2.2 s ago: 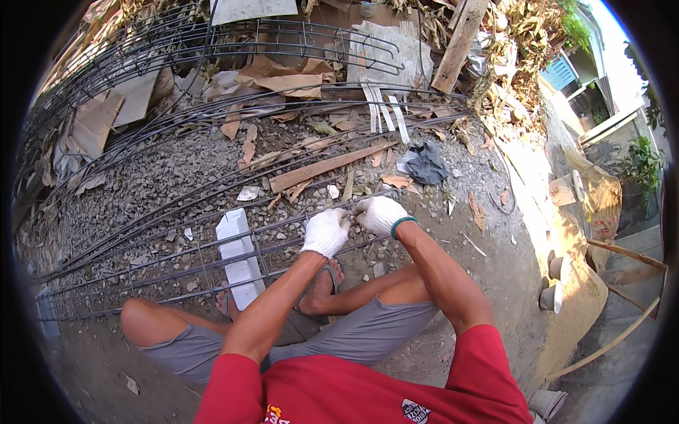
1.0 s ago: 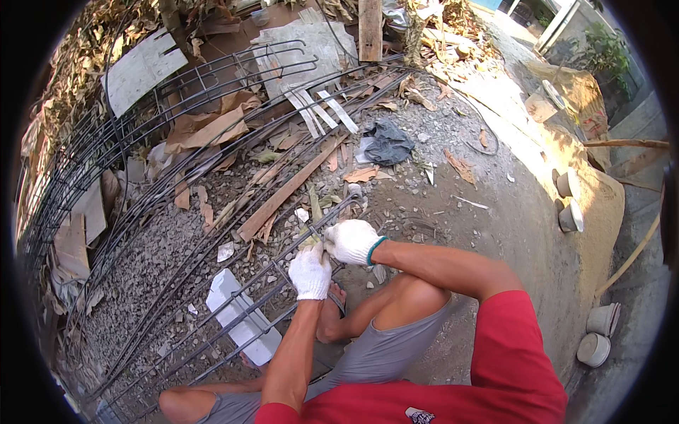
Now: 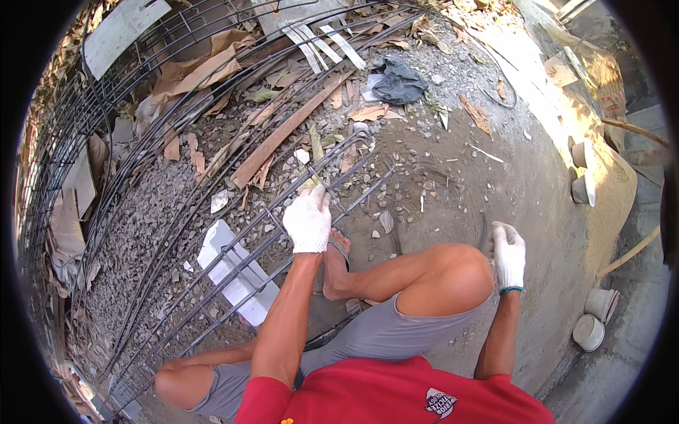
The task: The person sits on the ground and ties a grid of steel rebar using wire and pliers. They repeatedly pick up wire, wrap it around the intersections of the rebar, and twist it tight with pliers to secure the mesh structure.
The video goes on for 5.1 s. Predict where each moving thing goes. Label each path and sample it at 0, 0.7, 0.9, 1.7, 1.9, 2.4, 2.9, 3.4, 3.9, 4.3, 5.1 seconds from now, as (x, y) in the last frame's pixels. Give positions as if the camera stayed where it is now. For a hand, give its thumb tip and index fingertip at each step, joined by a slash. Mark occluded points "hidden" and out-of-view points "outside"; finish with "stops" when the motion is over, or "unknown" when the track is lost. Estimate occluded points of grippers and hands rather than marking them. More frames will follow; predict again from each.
dark metal pliers: hidden (312, 298) (317, 293) (437, 262) (613, 318) (401, 150) (352, 164) (354, 173) (366, 182) (362, 189) (349, 180)
left hand: (327, 198)/(322, 190) (344, 186)/(345, 187) (341, 189)/(342, 189) (334, 192)/(330, 191) (338, 190)/(332, 190) (338, 186)/(340, 187) (343, 186)/(345, 186) stops
right hand: (494, 231)/(490, 229) (316, 316)/(322, 288) (322, 299)/(326, 286) (432, 310)/(448, 271) (629, 325)/(649, 250) (392, 157)/(395, 147) (371, 160)/(353, 144) (369, 165)/(373, 156) (370, 191)/(392, 190) (380, 209)/(377, 177) (349, 185)/(383, 180)

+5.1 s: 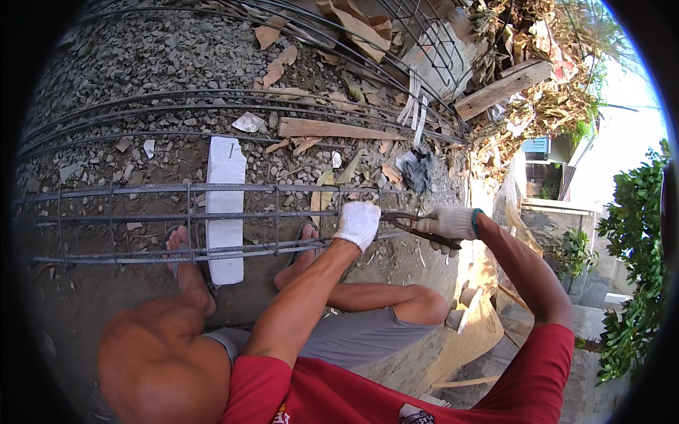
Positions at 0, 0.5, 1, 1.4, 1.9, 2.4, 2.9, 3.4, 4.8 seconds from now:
dark metal pliers: (412, 224) (410, 217) (405, 222) (407, 220) (410, 228) (410, 222) (404, 235) (273, 251) (481, 242)
thin tie wire: hidden hidden hidden (392, 169) (361, 136) (357, 149) hidden hidden hidden
left hand: (373, 216)/(371, 216) (373, 214)/(371, 215) (374, 211)/(371, 210) (394, 168)/(389, 163) (356, 124)/(358, 122) (357, 141)/(358, 139) (392, 257)/(381, 253) (257, 266)/(261, 258) unknown
right hand: (416, 228)/(427, 239) (426, 230)/(436, 213) (436, 238)/(429, 211) (434, 237)/(440, 221) (429, 253)/(434, 240) (427, 235)/(435, 229) (406, 257)/(405, 251) (294, 294)/(277, 257) (479, 258)/(469, 256)

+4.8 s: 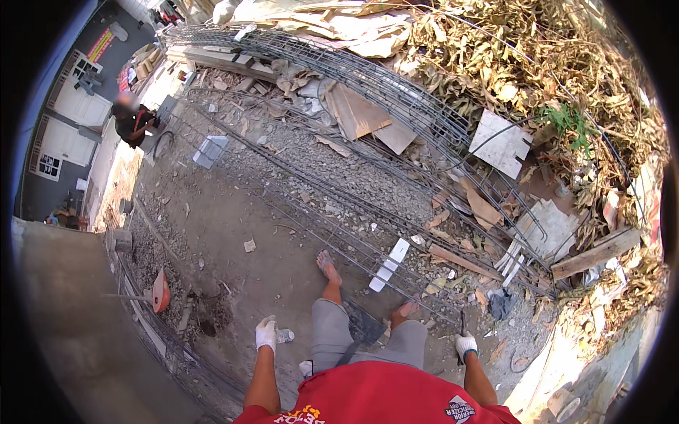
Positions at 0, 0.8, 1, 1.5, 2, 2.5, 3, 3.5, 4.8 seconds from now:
dark metal pliers: (463, 330) (315, 222) (288, 194) (263, 209) (246, 200) (267, 200) stops
thin tie wire: hidden hidden hidden hidden hidden hidden (205, 206) (211, 185) hidden
left hand: (273, 321)/(275, 316) (189, 277)/(190, 272) (180, 276)/(182, 273) (164, 233)/(166, 231) (165, 177)/(167, 176) (189, 172)/(192, 173) (203, 203)/(204, 206) (205, 183)/(208, 185) (225, 165)/(227, 166)
right hand: (457, 335)/(458, 336) (317, 232)/(324, 230) (283, 196)/(286, 193) (266, 205)/(272, 205) (250, 198)/(257, 200) (270, 200)/(275, 203) (226, 189)/(233, 191) (218, 183)/(220, 185) (203, 194)/(205, 194)

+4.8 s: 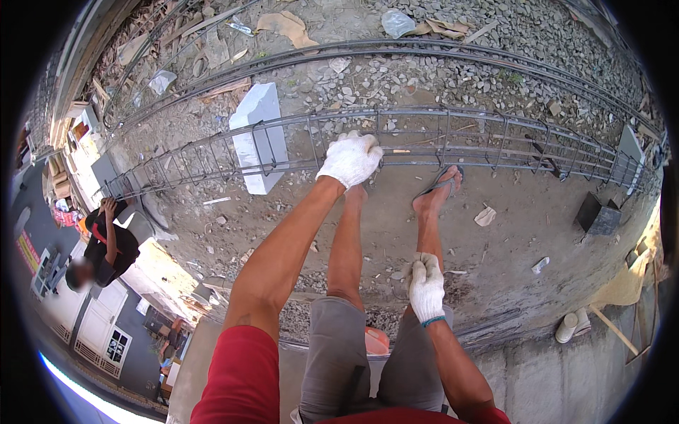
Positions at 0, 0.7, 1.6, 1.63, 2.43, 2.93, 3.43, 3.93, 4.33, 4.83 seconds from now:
thin tie wire: hidden hidden hidden hidden (380, 138) (378, 143) (381, 142) (369, 147) stops
left hand: (375, 149)/(370, 144) (366, 136)/(361, 139) (376, 145)/(378, 133) (376, 145)/(378, 133) (377, 140)/(380, 135) (378, 141)/(380, 137) (383, 138)/(373, 143) (379, 137)/(367, 138) (375, 136)/(362, 137) (372, 138)/(360, 143)
right hand: (417, 263)/(412, 256) (420, 232)/(421, 221) (410, 125)/(412, 118) (406, 125)/(408, 119) (388, 138)/(393, 141) (383, 146)/(381, 159) (386, 148)/(387, 150) (353, 170)/(364, 156) (344, 169)/(352, 160) (336, 158)/(336, 154)

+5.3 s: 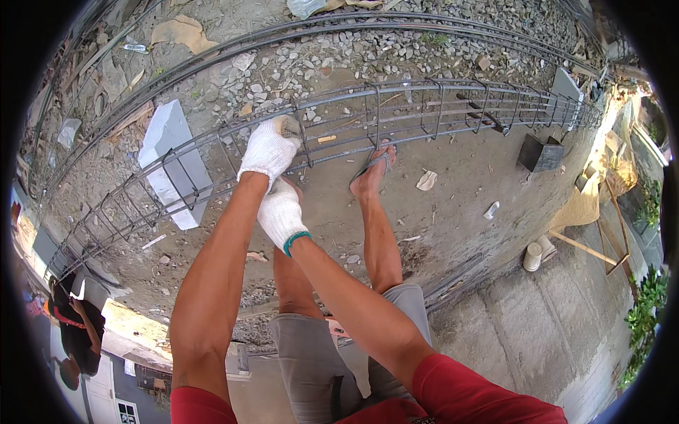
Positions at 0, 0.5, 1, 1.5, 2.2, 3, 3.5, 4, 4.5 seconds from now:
dark metal pliers: (483, 114) (483, 114) (483, 114) (483, 114) (483, 114) (483, 114) (491, 121) (459, 185) (399, 206)
thin tie wire: (286, 140) (285, 133) (282, 150) (304, 138) (302, 144) hidden hidden hidden hidden
left hand: (293, 142)/(294, 132) (299, 146)/(295, 136) (302, 157)/(302, 146) (301, 146)/(301, 133) (293, 145)/(298, 129) (279, 148)/(280, 135) (270, 141)/(268, 128) (283, 145)/(282, 135) (302, 146)/(300, 138)
right hand: (262, 186)/(259, 180) (289, 129)/(289, 122) (267, 140)/(294, 152) (308, 139)/(306, 125) (319, 147)/(315, 137) (444, 128)/(459, 120) (492, 128)/(498, 128) (452, 184)/(440, 168) (398, 239)/(399, 207)

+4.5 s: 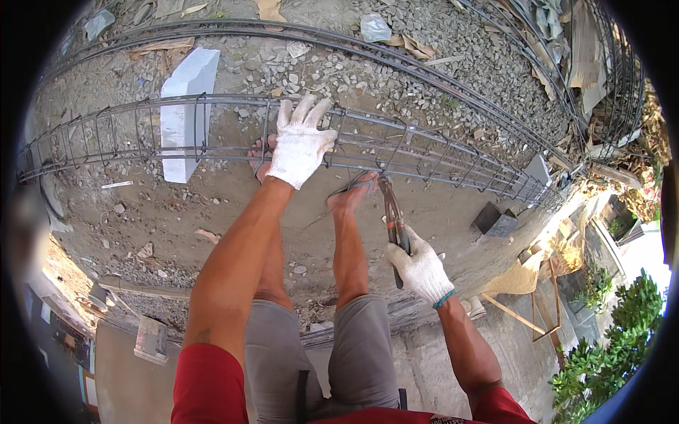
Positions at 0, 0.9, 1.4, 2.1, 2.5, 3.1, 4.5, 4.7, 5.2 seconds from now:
dark metal pliers: (395, 225) (370, 164) (368, 186) (364, 169) (368, 175) (375, 157) (359, 172) (349, 208) (377, 277)
left hand: (328, 146)/(330, 139) (335, 142)/(334, 140) (335, 142)/(335, 141) (176, 167)/(170, 150) (221, 334)/(223, 330) (234, 332)/(236, 324) (195, 331)/(195, 322) (195, 329)/(195, 320) (184, 308)/(182, 295)
right hand: (389, 250)/(392, 226) (390, 196)/(392, 156) (361, 191)/(369, 200) (380, 196)/(391, 167) (368, 185)/(371, 197) (387, 175)/(403, 169) (351, 186)/(361, 196) (334, 217)/(337, 226) (377, 288)/(375, 282)

